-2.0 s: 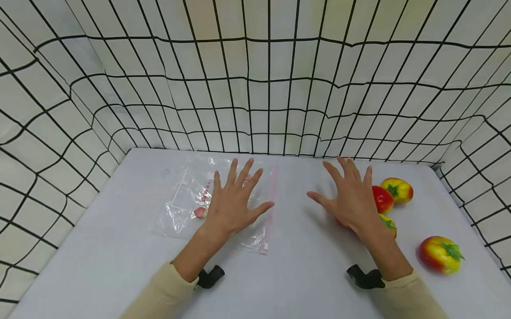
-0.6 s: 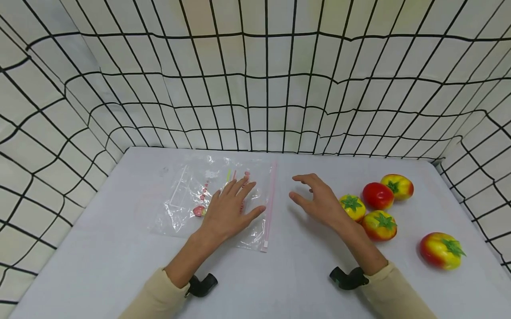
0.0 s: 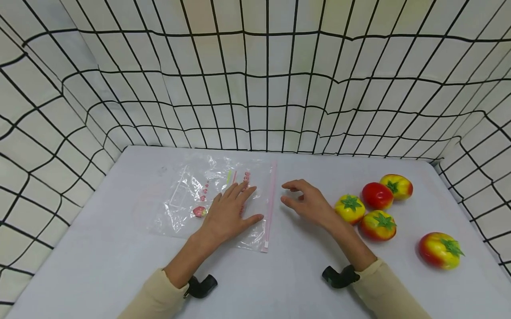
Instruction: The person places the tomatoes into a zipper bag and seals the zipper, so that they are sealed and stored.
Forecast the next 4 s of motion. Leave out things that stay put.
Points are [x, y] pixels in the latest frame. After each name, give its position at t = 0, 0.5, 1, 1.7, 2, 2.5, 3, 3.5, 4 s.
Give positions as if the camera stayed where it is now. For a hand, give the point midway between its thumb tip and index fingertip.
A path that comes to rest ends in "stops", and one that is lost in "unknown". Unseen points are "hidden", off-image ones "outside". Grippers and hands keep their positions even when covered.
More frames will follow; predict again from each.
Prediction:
left hand: [249, 201] [245, 206] [244, 206] [242, 205] [240, 205] [235, 203] [239, 198] [237, 202] [241, 196]
right hand: [273, 193] [267, 197] [264, 198] [260, 201] stops

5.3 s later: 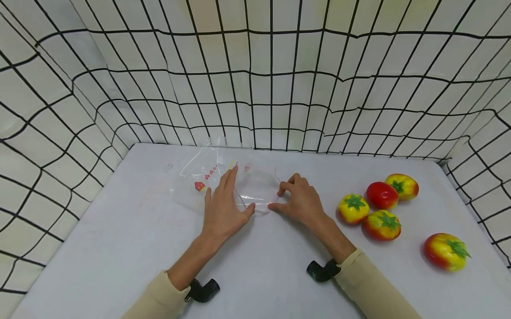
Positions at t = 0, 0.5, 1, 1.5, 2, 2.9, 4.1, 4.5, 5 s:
right hand: [265, 203] [265, 202] [265, 202] [265, 203] [265, 203] [266, 202] [291, 191] [298, 191] [310, 191]

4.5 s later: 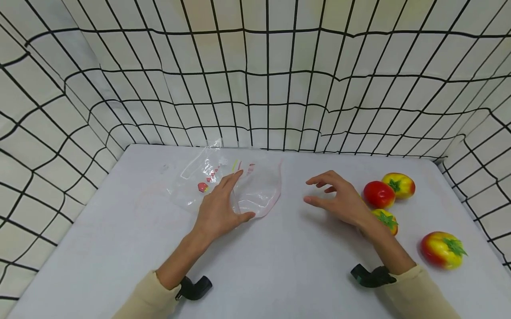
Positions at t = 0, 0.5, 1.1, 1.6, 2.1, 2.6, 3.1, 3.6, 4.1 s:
small yellow-red tomato: [351, 208] [351, 208] [351, 208] [351, 208] [351, 208] [349, 208] [340, 208] [336, 206] [334, 207]
right hand: [296, 191] [307, 192] [321, 189] [331, 189] [339, 192] [337, 196] [332, 201] [325, 204] [321, 206]

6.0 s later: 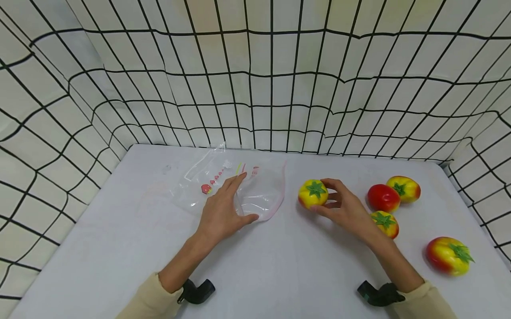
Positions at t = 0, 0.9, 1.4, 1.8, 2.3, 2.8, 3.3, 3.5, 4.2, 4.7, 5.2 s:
small yellow-red tomato: [313, 195] [296, 195] [292, 193] [286, 193] [282, 190] [280, 189] [277, 186] [277, 186] [264, 191] stops
right hand: [306, 195] [290, 194] [286, 194] [281, 194] [276, 192] [274, 191] [272, 188] [271, 188] [266, 193] [274, 191] [287, 191]

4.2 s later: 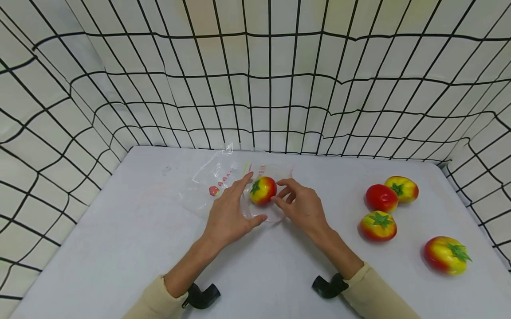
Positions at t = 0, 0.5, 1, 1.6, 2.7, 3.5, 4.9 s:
right hand: [266, 193] [273, 192] [286, 192] [302, 189] [330, 190] [350, 197] [367, 215]

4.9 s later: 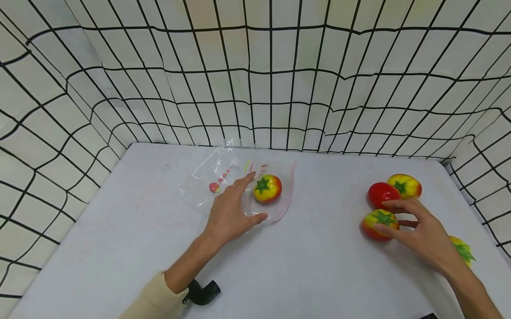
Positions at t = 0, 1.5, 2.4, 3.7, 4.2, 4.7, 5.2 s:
yellow-red tomato with green calyx: [380, 225] [356, 219] [337, 208] [315, 200] [307, 199] [301, 197] [296, 199]
right hand: [369, 213] [344, 215] [329, 206] [310, 201] [302, 199] [296, 199] [292, 200]

